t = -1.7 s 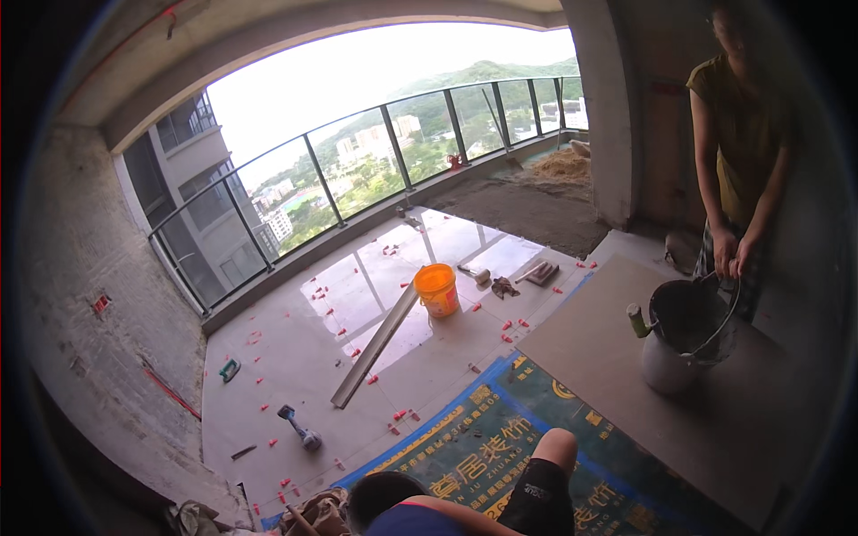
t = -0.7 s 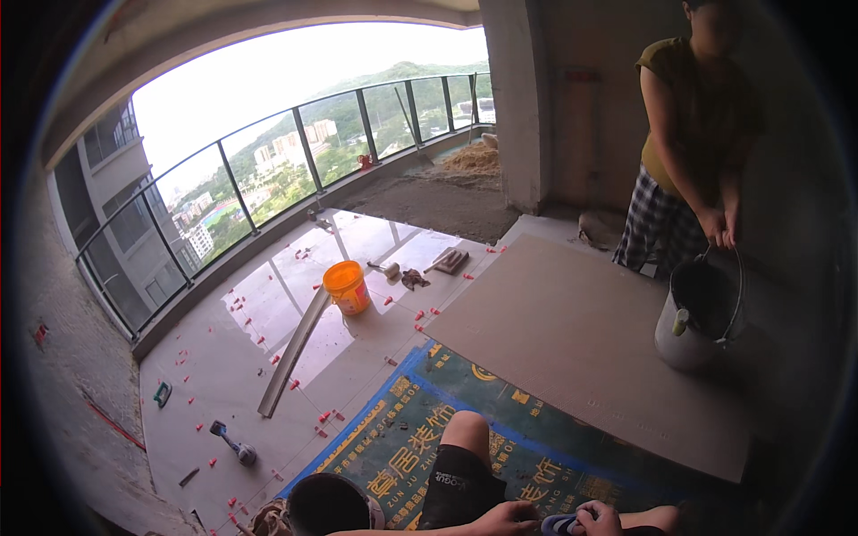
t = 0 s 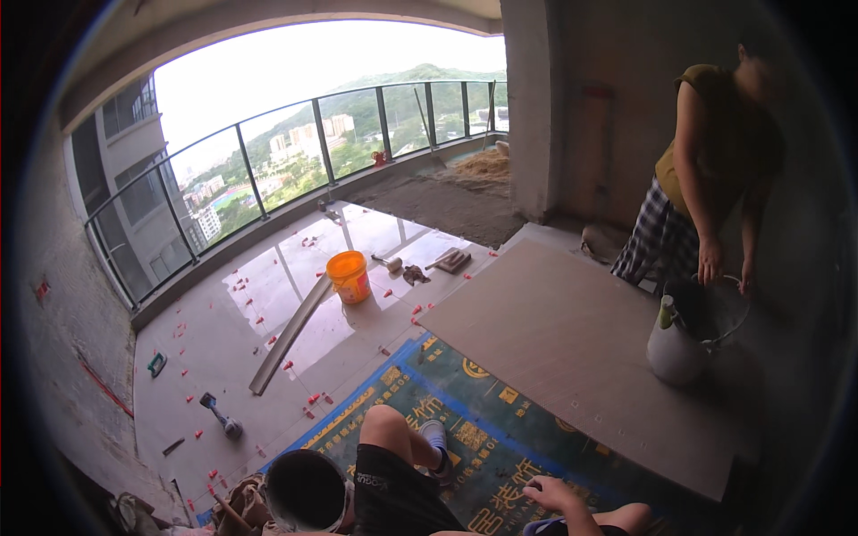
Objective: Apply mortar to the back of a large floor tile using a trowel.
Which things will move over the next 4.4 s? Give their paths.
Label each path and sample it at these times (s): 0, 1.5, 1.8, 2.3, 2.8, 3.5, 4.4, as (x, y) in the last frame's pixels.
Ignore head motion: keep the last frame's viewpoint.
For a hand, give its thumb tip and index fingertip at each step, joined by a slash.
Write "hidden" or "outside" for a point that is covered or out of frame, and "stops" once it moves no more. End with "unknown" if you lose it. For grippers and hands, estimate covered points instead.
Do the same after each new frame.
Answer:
white cigarette: hidden hidden hidden (517, 397) (544, 403) (565, 419) hidden
left hand: outside outside/(516, 467) (475, 520)/(537, 442) (489, 507)/(552, 436) (432, 508)/(586, 431) (433, 504)/(632, 452) (502, 507)/(486, 512)

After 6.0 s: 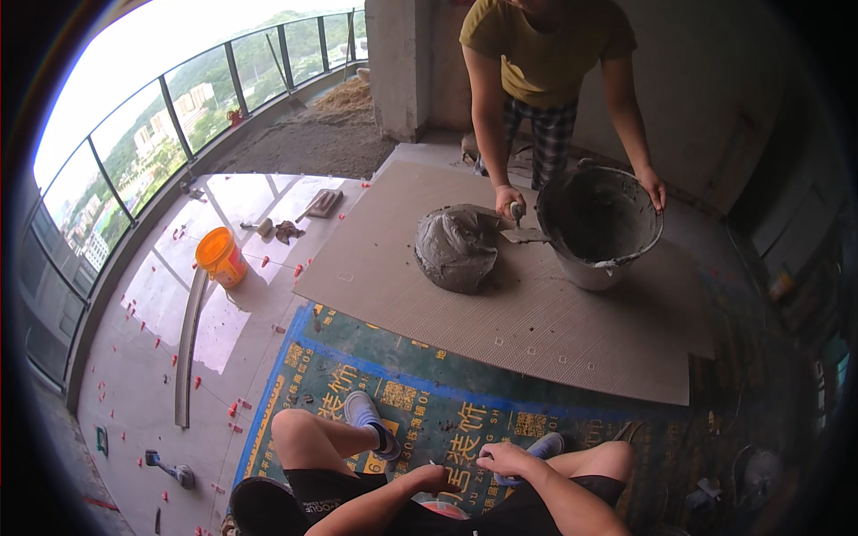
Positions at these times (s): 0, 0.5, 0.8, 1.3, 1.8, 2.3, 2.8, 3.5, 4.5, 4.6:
left hand: (462, 489)/(441, 491) (459, 492)/(440, 491) (459, 492)/(439, 491) (459, 493)/(438, 491) (461, 492)/(440, 489) (457, 493)/(436, 490) (456, 492)/(435, 489) (457, 493)/(436, 490) (443, 494)/(442, 477) (442, 493)/(441, 476)

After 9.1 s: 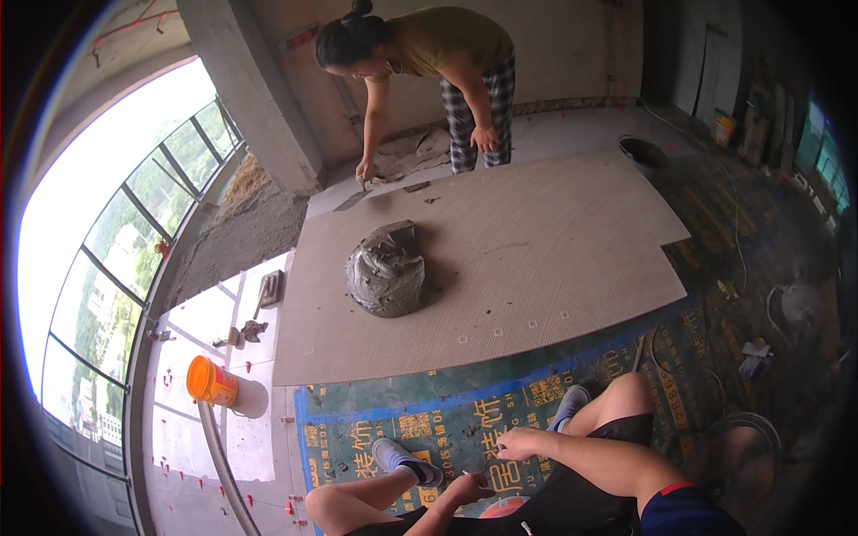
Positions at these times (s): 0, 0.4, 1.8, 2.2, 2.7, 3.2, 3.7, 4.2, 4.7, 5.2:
white cigarette: (475, 478) (474, 479) hidden (475, 480) (450, 453) (506, 493) outside outside outside (575, 530)

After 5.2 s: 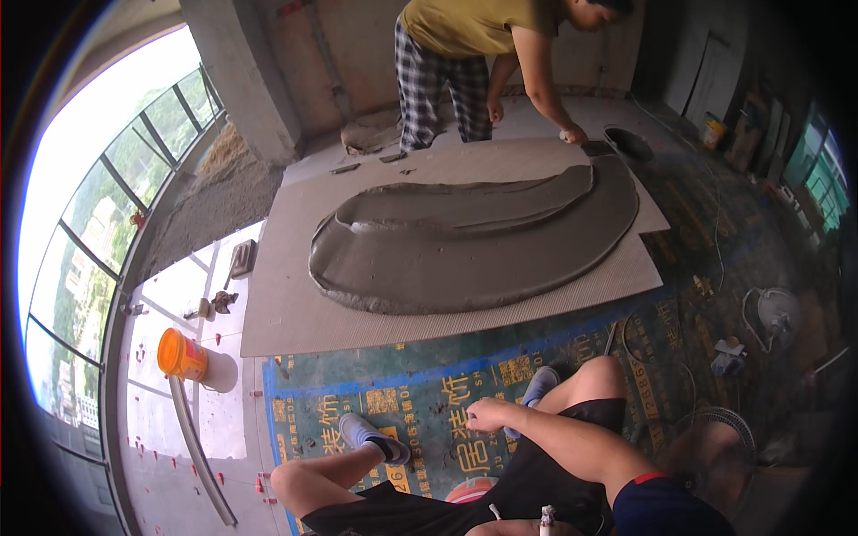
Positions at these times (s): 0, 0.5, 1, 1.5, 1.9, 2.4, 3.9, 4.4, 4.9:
white cigarette: (546, 521) (508, 521) (468, 526) (455, 524) (464, 519) (472, 505) (420, 452) stops
left hand: outside outside outside outside outside outside/(547, 526) (439, 469)/(434, 459) stops

